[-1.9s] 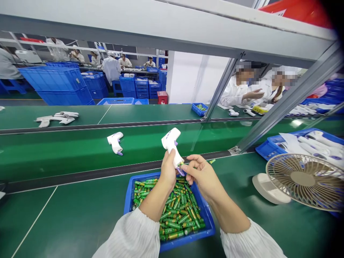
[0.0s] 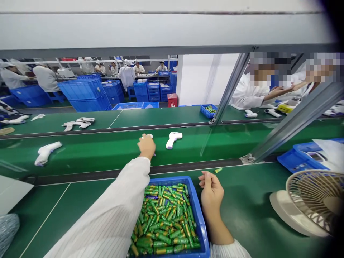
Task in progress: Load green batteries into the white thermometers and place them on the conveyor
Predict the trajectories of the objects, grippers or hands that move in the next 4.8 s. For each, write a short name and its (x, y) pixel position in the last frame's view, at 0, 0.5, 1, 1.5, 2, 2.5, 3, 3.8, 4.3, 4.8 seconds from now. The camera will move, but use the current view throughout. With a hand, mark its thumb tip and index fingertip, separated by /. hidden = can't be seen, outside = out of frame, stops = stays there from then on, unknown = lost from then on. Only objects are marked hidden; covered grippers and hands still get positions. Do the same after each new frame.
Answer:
white and purple thermometer: (149, 137) (136, 141) (114, 157) (123, 158) (114, 165) (110, 173) (142, 171) (146, 172) (132, 149) (181, 142)
green and gold battery: hidden hidden (168, 181) (170, 177) (152, 162) hidden hidden hidden hidden hidden
left hand: (158, 140)/(155, 140) (147, 135)/(154, 140) (149, 147)/(157, 151) (164, 150)/(171, 156) (150, 150)/(157, 152) (164, 153)/(172, 158) (177, 160)/(182, 167) (173, 163)/(177, 174) (157, 142)/(155, 144) (120, 148)/(115, 153)
right hand: (207, 173)/(201, 173) (183, 184)/(182, 186) (166, 187)/(166, 184) (170, 182)/(171, 185) (168, 193)/(168, 197) (173, 182)/(172, 179) (173, 182)/(182, 189) (176, 179)/(175, 177) (165, 188)/(162, 192) (153, 204)/(153, 199)

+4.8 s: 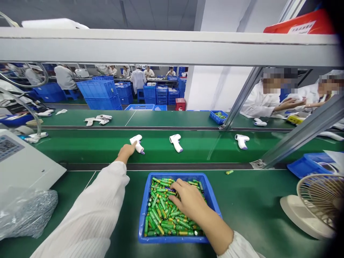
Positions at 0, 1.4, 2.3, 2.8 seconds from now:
white and purple thermometer: (137, 143) (189, 147) (183, 153) (192, 158)
green and gold battery: hidden (193, 170) (185, 165) (191, 170)
left hand: (139, 144)/(133, 149) (189, 149)/(195, 155) (182, 151)/(187, 154) (191, 156)/(195, 162)
right hand: (173, 195)/(172, 191) (196, 173)/(196, 170) (199, 176)/(197, 169) (195, 179)/(197, 165)

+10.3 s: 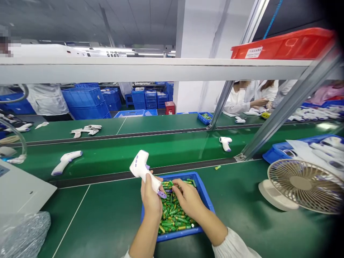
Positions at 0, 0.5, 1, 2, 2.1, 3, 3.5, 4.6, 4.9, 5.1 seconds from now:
white and purple thermometer: (144, 171) (157, 166) (152, 171) (162, 168) (163, 168) (157, 171) (156, 171) (168, 171) (171, 168) (169, 169)
dark blue battery: (169, 191) hidden hidden (172, 187) (169, 189) (155, 183) (154, 184) hidden hidden hidden
left hand: (150, 172)/(152, 171) (159, 172)/(161, 171) (146, 173)/(153, 171) (159, 170)/(164, 171) (160, 170)/(165, 172) (151, 173)/(158, 171) (150, 173)/(157, 172) (162, 172)/(170, 176) (165, 173)/(170, 180) (166, 172)/(169, 180)
right hand: (174, 188)/(170, 185) (167, 194)/(170, 195) (166, 195)/(164, 191) (173, 189)/(169, 184) (171, 191)/(169, 184) (169, 194)/(168, 196) (169, 193)/(166, 192) (174, 190)/(168, 183) (169, 190)/(166, 181) (167, 183)/(166, 183)

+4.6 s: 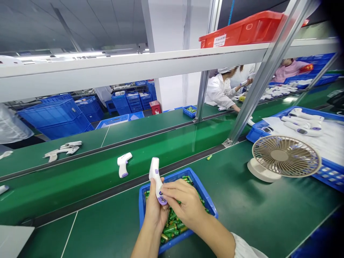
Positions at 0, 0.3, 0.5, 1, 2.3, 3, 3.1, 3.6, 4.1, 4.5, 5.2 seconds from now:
white and purple thermometer: (156, 178) (156, 177) (153, 177) (108, 159) (134, 148) stops
white and purple thermometer: (123, 163) (123, 163) (123, 163) (123, 163) (146, 169) (146, 168) (138, 169) (147, 171) (153, 173) (146, 174) (160, 174)
green and gold battery: hidden hidden hidden hidden (164, 187) (164, 187) (163, 187) (166, 185) (162, 187) (157, 185) (171, 189)
left hand: (154, 179)/(163, 180) (157, 178)/(163, 184) (157, 177)/(162, 185) (126, 157)/(126, 163) (147, 172)/(151, 172) (154, 173)/(159, 174) (148, 175)/(153, 173) (153, 174)/(161, 173) (155, 174)/(165, 173) (149, 174)/(158, 172) (163, 172)/(171, 175)
right hand: (168, 195)/(160, 190) (162, 197)/(158, 189) (160, 189)/(158, 189) (170, 181)/(170, 189) (167, 190)/(159, 186) (164, 190)/(168, 186) (165, 189)/(165, 182) (169, 188)/(165, 183) (172, 191)/(163, 183) (178, 202)/(175, 204) (184, 181)/(180, 176)

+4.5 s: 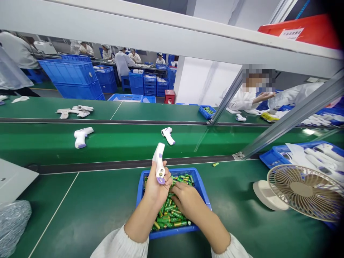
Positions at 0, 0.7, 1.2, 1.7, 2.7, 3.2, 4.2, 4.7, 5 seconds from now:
white and purple thermometer: (160, 162) (172, 166) (172, 166) (177, 167) (161, 135) (205, 168) (207, 161) (219, 146) (197, 133)
green and gold battery: (161, 175) (174, 183) hidden hidden hidden hidden hidden hidden hidden
green and gold battery: hidden (188, 178) (180, 183) hidden hidden hidden hidden hidden hidden
left hand: (156, 161)/(166, 162) (171, 164)/(177, 170) (172, 165)/(177, 170) (178, 168)/(181, 176) (164, 142)/(162, 140) (196, 180)/(197, 171) (201, 160)/(199, 166) (220, 156)/(213, 156) (198, 140)/(193, 143)
right hand: (175, 196)/(172, 197) (191, 180)/(189, 175) (185, 189)/(182, 186) (180, 196)/(181, 180) (174, 184)/(171, 179) (195, 169)/(192, 164) (204, 171)/(198, 165) (215, 163)/(209, 162) (210, 163)/(206, 159)

